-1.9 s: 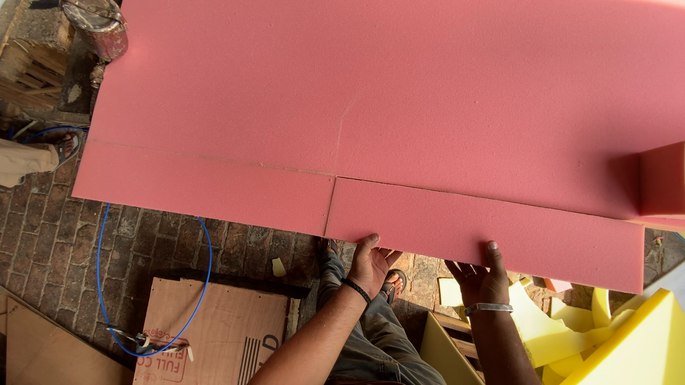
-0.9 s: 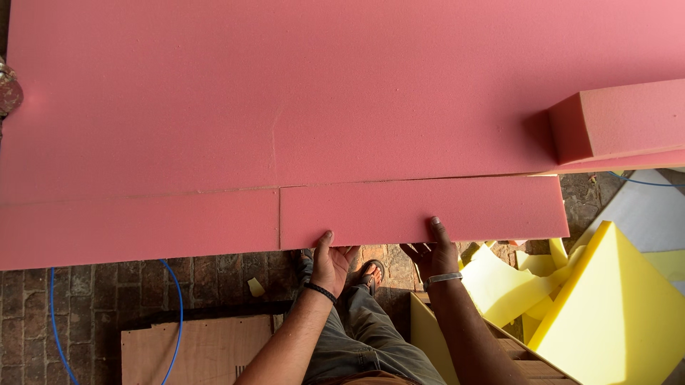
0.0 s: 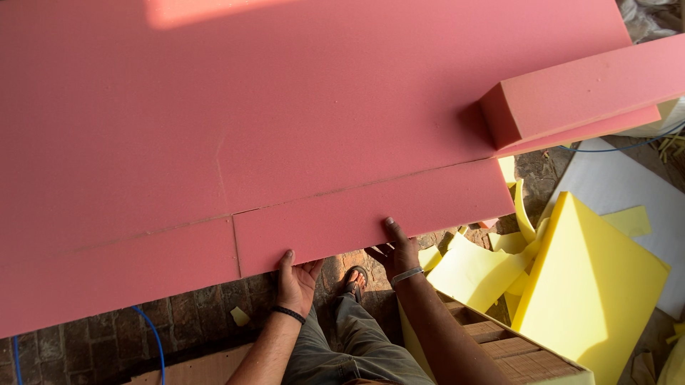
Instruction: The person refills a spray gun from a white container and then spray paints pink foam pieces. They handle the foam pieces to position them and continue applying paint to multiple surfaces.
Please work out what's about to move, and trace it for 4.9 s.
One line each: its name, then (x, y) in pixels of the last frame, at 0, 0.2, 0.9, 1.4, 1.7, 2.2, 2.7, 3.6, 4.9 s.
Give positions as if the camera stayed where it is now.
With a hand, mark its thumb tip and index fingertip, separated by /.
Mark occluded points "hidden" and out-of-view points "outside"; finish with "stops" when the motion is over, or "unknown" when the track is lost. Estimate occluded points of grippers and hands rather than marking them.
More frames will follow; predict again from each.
pink foam strip: (371, 217) (371, 219) (368, 229) (406, 224) (398, 216) (396, 222) (391, 219) (387, 205) (367, 204)
left hand: (290, 250)/(301, 243) (299, 255)/(332, 258) (368, 174)/(338, 121) (350, 167)/(331, 131) (231, 200)/(183, 156) (227, 246)/(185, 168) (226, 245)/(188, 167) (251, 199)/(241, 171) (303, 164)/(277, 121)
right hand: (387, 220)/(385, 223) (404, 217)/(394, 223) (489, 192)/(504, 205) (398, 237)/(388, 241) (309, 259)/(306, 259) (283, 249)/(287, 252) (285, 240)/(302, 245) (319, 240)/(307, 258) (355, 231)/(346, 251)

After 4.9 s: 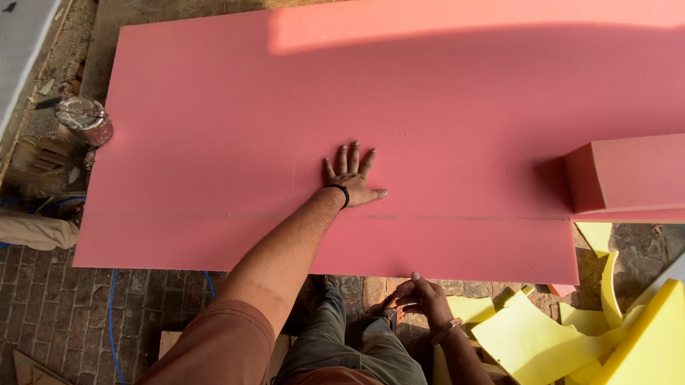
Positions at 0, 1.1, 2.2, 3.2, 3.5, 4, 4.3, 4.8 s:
pink foam strip: (439, 249) (401, 249) (428, 256) stops
metal spray gun with blue hose: (88, 123) hidden (71, 154) (16, 122) (173, 143) (455, 249) (499, 243) (504, 215)
slatted wooden frame covered in yellow foam: (487, 372) (487, 372) (487, 372) (487, 372) (487, 372) outside outside outside
left hand: (385, 195)/(370, 150) (377, 198)/(363, 148) (133, 191)/(111, 187) (126, 181)/(138, 182) (248, 222)/(243, 213) (401, 288)/(398, 278) (426, 280)/(421, 271) (435, 263)/(433, 253)
right hand: (419, 273)/(405, 290) (563, 270)/(558, 265) (229, 216)/(234, 209) (219, 214)/(228, 207) (258, 237)/(272, 223) outside outside outside

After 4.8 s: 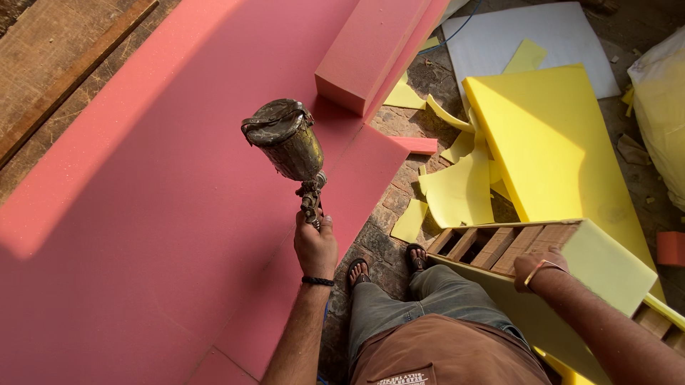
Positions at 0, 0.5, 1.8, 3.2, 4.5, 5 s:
metal spray gun with blue hose: (293, 152) (301, 151) (380, 153) (442, 103) (466, 86) (466, 80)
slatted wooden frame covered in yellow foam: (546, 280) (578, 267) (599, 300) (510, 204) stops
long pink foam block: (372, 48) (372, 48) (372, 48) (372, 48) (358, 20) (352, 19)
left hand: (326, 217)/(318, 213) (338, 215)/(330, 211) (397, 222)/(388, 217) (445, 184)/(440, 165) (315, 118)/(274, 70) (317, 118)/(274, 69)
right hand: (524, 280)/(524, 275) (579, 246)/(581, 232) (579, 303)/(580, 285) (426, 182)/(430, 127) (453, 154)/(454, 127) (456, 147)/(459, 121)

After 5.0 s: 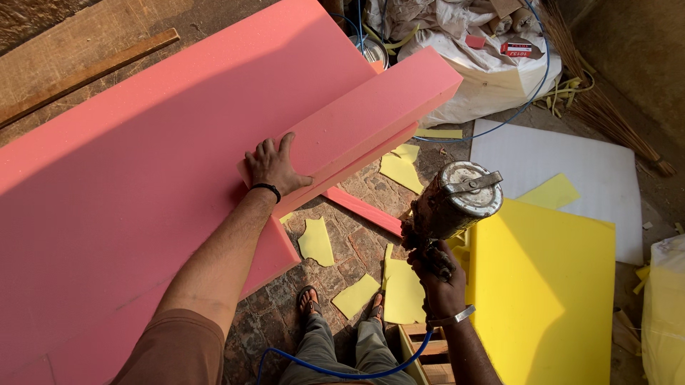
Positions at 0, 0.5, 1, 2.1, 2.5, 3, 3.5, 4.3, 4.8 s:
metal spray gun with blue hose: (449, 206) (459, 204) (448, 206) (439, 204) (438, 203) (435, 201) (443, 193) (475, 182) (514, 182)
long pink foam block: (355, 125) (366, 115) (376, 117) (363, 119) (360, 116) (361, 117) (371, 122) (363, 124) (353, 128)
left hand: (310, 185)/(289, 134) (316, 183)/(296, 129) (321, 177)/(305, 123) (314, 178)/(295, 131) (312, 176)/(295, 131) (312, 177)/(295, 133) (314, 163)/(303, 132) (298, 173)/(283, 137) (289, 176)/(274, 140)
right hand: (419, 264)/(433, 239) (424, 263)/(436, 236) (417, 263)/(423, 244) (411, 261)/(416, 239) (410, 261)/(417, 239) (409, 260)/(422, 233) (413, 247)/(424, 225) (437, 235)/(443, 223) (460, 225)/(468, 216)

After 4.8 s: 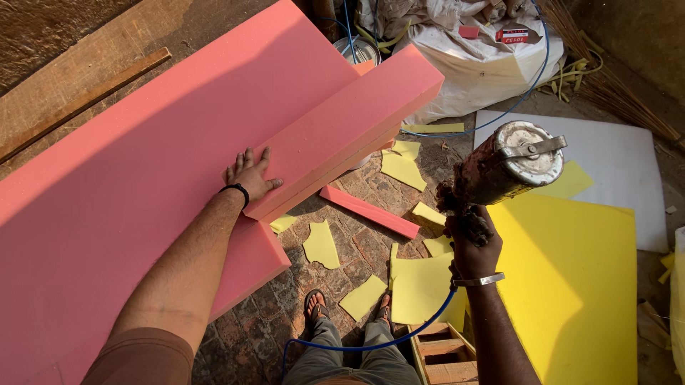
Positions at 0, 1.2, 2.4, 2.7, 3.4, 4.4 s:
metal spray gun with blue hose: (500, 171) (402, 192) (405, 200) (410, 198) (437, 186) (452, 184)
long pink foam block: (340, 130) (363, 106) (366, 108) (365, 105) (357, 107) (351, 112)
left hand: (282, 182)/(265, 148) (270, 167)/(272, 147) (275, 167)/(271, 144) (274, 166)/(270, 142) (269, 164)/(265, 143) (262, 169)/(259, 149)
right hand: (448, 219)/(457, 209) (377, 250)/(381, 240) (384, 257)/(386, 244) (391, 253)/(398, 232) (410, 239)/(412, 228) (421, 237)/(427, 219)

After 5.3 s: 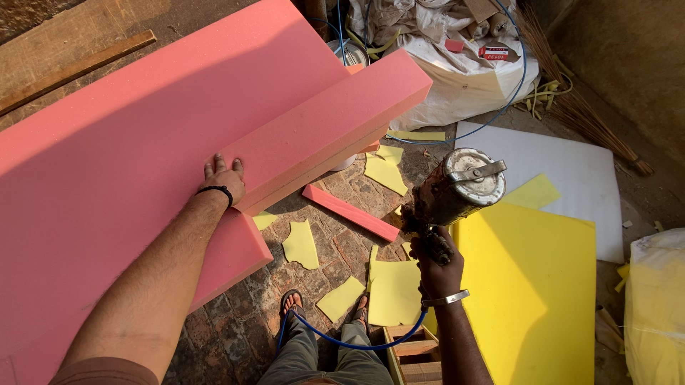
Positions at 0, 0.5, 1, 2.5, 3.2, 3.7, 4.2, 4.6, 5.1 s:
metal spray gun with blue hose: (453, 192) (484, 182) (480, 182) (399, 179) (342, 192) (373, 193) (439, 182) (498, 168) (477, 172)
long pink foam block: (330, 130) (331, 132) (331, 132) (350, 114) (357, 115) (352, 116) (341, 121) (339, 126) (342, 121)
left hand: (240, 180)/(236, 157) (241, 182)/(237, 160) (241, 180)/(238, 159) (238, 172)/(261, 147) (239, 175)/(240, 136) (240, 172)/(241, 140) (233, 173)/(235, 141) (232, 178)/(229, 148) (235, 173)/(232, 143)
right hand: (417, 243)/(429, 226) (434, 227)/(443, 217) (434, 227)/(448, 214) (374, 238)/(377, 223) (326, 253)/(332, 232) (355, 254)/(358, 238) (401, 237)/(411, 224) (438, 214)/(448, 206) (426, 226)/(435, 209)

